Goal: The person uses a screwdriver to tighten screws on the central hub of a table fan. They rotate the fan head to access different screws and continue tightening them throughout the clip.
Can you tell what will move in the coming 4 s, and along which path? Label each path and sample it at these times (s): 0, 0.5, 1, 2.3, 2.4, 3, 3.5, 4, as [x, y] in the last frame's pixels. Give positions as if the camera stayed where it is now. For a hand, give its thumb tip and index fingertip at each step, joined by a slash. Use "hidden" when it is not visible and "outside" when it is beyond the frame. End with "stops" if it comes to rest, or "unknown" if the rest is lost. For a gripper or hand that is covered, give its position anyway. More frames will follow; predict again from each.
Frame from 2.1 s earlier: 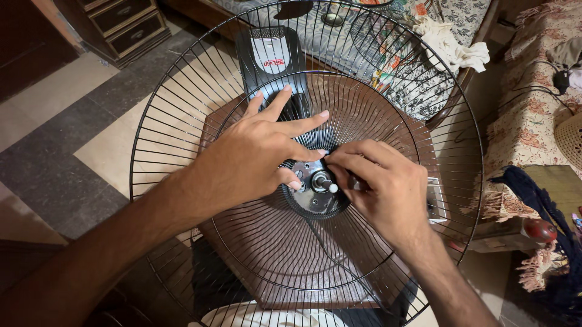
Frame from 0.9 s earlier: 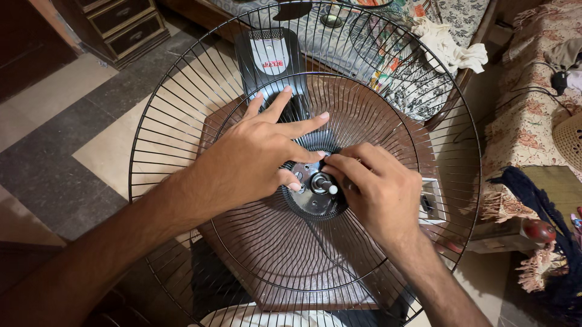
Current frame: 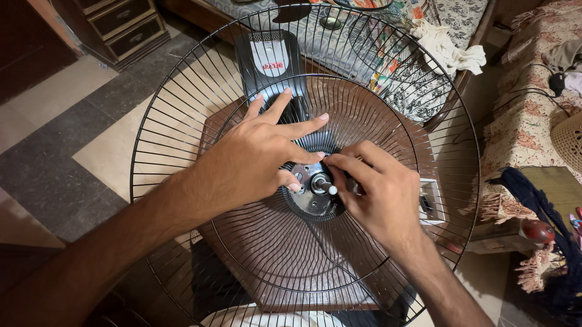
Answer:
brown-handled screwdriver: [356, 188] [357, 183] [356, 179] [414, 168] [408, 171] [387, 178] [375, 162] [369, 169]
right hand: [333, 171]/[330, 158] [337, 173]/[329, 157] [329, 173]/[334, 156] [427, 167]/[460, 125] [416, 170]/[451, 131] [375, 181]/[408, 133] [381, 172]/[388, 137] [372, 166]/[376, 139]

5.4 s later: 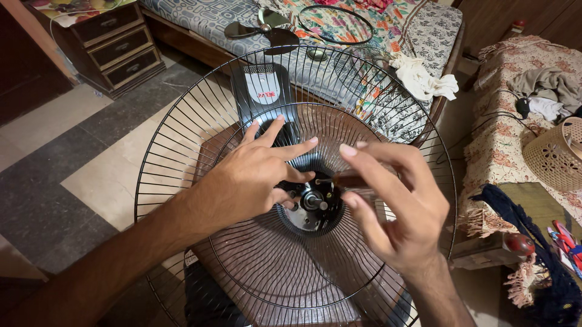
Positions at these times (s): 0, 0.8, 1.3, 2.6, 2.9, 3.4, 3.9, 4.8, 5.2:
brown-handled screwdriver: [351, 182] [356, 179] [355, 175] [367, 185] [352, 195] [362, 201] [370, 211] [344, 200] [343, 201]
small brass screw: [317, 181] [319, 182] [316, 183] [319, 186] [317, 188] [326, 192] hidden hidden hidden
left hand: [289, 208]/[313, 181] [291, 205]/[311, 184] [288, 209]/[310, 184] [292, 214]/[307, 186] [289, 216]/[309, 185] [288, 228]/[311, 181] [303, 200]/[295, 188] [289, 223]/[314, 184] [289, 228]/[315, 186]
right hand: [347, 190]/[353, 154] [350, 184]/[360, 149] [387, 186]/[370, 150] [368, 201]/[379, 176] [402, 216]/[365, 193] [387, 226]/[366, 197] [401, 235]/[369, 214] [377, 220]/[358, 203] [367, 227]/[377, 209]

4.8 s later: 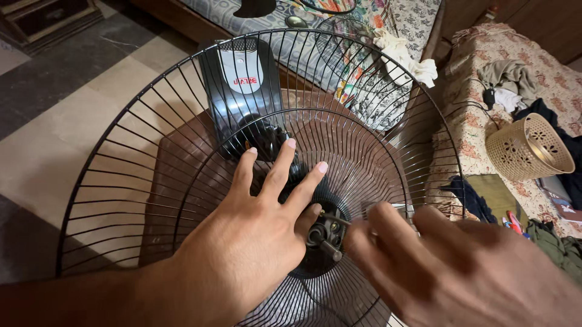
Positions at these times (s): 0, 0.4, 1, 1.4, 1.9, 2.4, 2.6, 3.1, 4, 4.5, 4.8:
brown-handled screwdriver: [353, 226] [351, 228] [361, 224] [365, 227] [362, 230] [363, 232] [365, 230] [361, 227] [360, 224] [354, 230] [367, 235]
small brass screw: hidden hidden hidden hidden [331, 217] hidden hidden hidden hidden [318, 222] [323, 220]
left hand: [285, 254]/[314, 203] [285, 261]/[316, 206] [261, 270]/[281, 229] [279, 258]/[319, 206] [282, 259]/[320, 210] [293, 256]/[323, 208] [289, 258]/[323, 209] [309, 270]/[331, 214] [307, 273]/[331, 214] [309, 267]/[325, 214] [313, 271]/[332, 213]
right hand: [394, 255]/[370, 232] [382, 263]/[395, 242] [399, 255]/[375, 225] [395, 255]/[402, 247] [386, 269]/[373, 239] [401, 263]/[376, 243] [407, 260]/[383, 240] [404, 257]/[384, 232] [416, 252]/[397, 234] [384, 268]/[390, 230] [395, 263]/[380, 239]

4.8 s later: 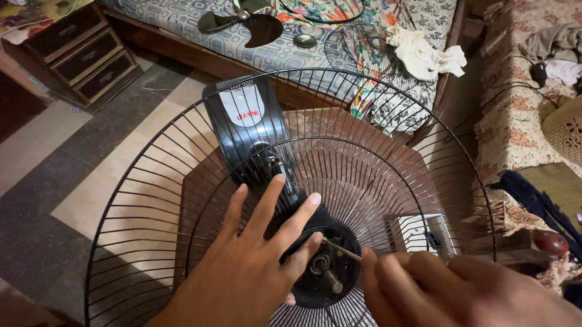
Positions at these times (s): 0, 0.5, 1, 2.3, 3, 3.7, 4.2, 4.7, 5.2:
brown-handled screwdriver: [360, 259] [344, 260] [343, 254] [360, 275] [363, 268] [415, 144] [373, 153] [360, 140] [360, 144]
black table fan with wire guard: [306, 241] [306, 241] [306, 241] [306, 241] [306, 241] [306, 241] [287, 231] [294, 227] [296, 232]
brown octagonal wooden table: [312, 234] [312, 234] [312, 234] [312, 234] [312, 234] [312, 234] [297, 239] [299, 228] [303, 230]
small white open box: [421, 236] [421, 236] [421, 236] [421, 236] [421, 236] [421, 236] [402, 232] [403, 207] [404, 211]
small brass screw: [325, 240] hidden hidden hidden hidden [311, 237] stops
left hand: [305, 300]/[319, 239] [300, 277]/[314, 238] [295, 287]/[313, 240] [310, 292]/[314, 260] [313, 287]/[317, 255] [159, 121]/[164, 107] [194, 190]/[189, 173] [195, 201]/[183, 175] [195, 201]/[182, 171]
right hand: [392, 288]/[373, 263] [355, 293]/[358, 263] [351, 287]/[360, 258] [380, 288]/[396, 282] [388, 272]/[379, 261] [415, 145]/[406, 142] [373, 155]/[371, 161] [360, 141]/[360, 148] [363, 144]/[363, 151]

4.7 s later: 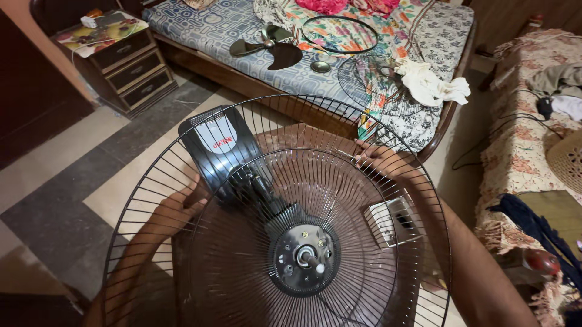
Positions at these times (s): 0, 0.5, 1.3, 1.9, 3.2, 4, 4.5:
brown-handled screwdriver: [358, 159] [358, 163] [384, 235] [328, 242] [317, 240] [322, 235] [314, 232]
left hand: [206, 204]/[198, 181] [206, 203]/[198, 178] [236, 290]/[249, 251] [239, 314]/[292, 253] [236, 302]/[263, 264] [240, 299]/[282, 249] [230, 302]/[268, 252]
right hand: [358, 159]/[358, 166] [360, 162]/[361, 169] [396, 248]/[378, 227] [405, 270]/[342, 242] [370, 253]/[331, 231] [379, 257]/[342, 232] [351, 263]/[320, 235]

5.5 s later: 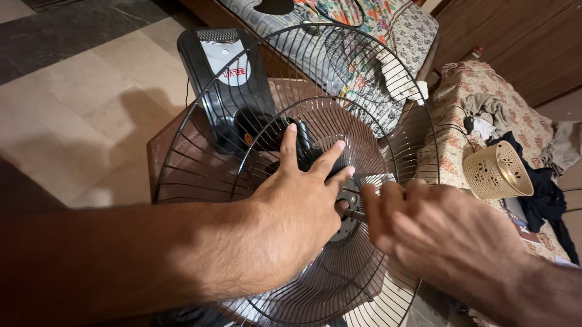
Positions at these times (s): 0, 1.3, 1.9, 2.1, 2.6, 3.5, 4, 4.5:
brown-handled screwdriver: [362, 194] [488, 222] [460, 227] [439, 216] [445, 227] [459, 254] [390, 232] [384, 233]
left hand: [280, 275]/[325, 211] [291, 259]/[351, 215] [284, 241]/[351, 204] [275, 239]/[323, 202] [276, 241]/[334, 208] [310, 256]/[345, 223] [340, 264]/[354, 225] [344, 264]/[348, 225]
right hand: [410, 211]/[383, 184] [470, 213]/[487, 200] [448, 222]/[439, 216] [435, 200]/[421, 198] [383, 198]/[386, 188] [441, 236]/[444, 226] [367, 225]/[375, 213] [365, 229]/[373, 214]

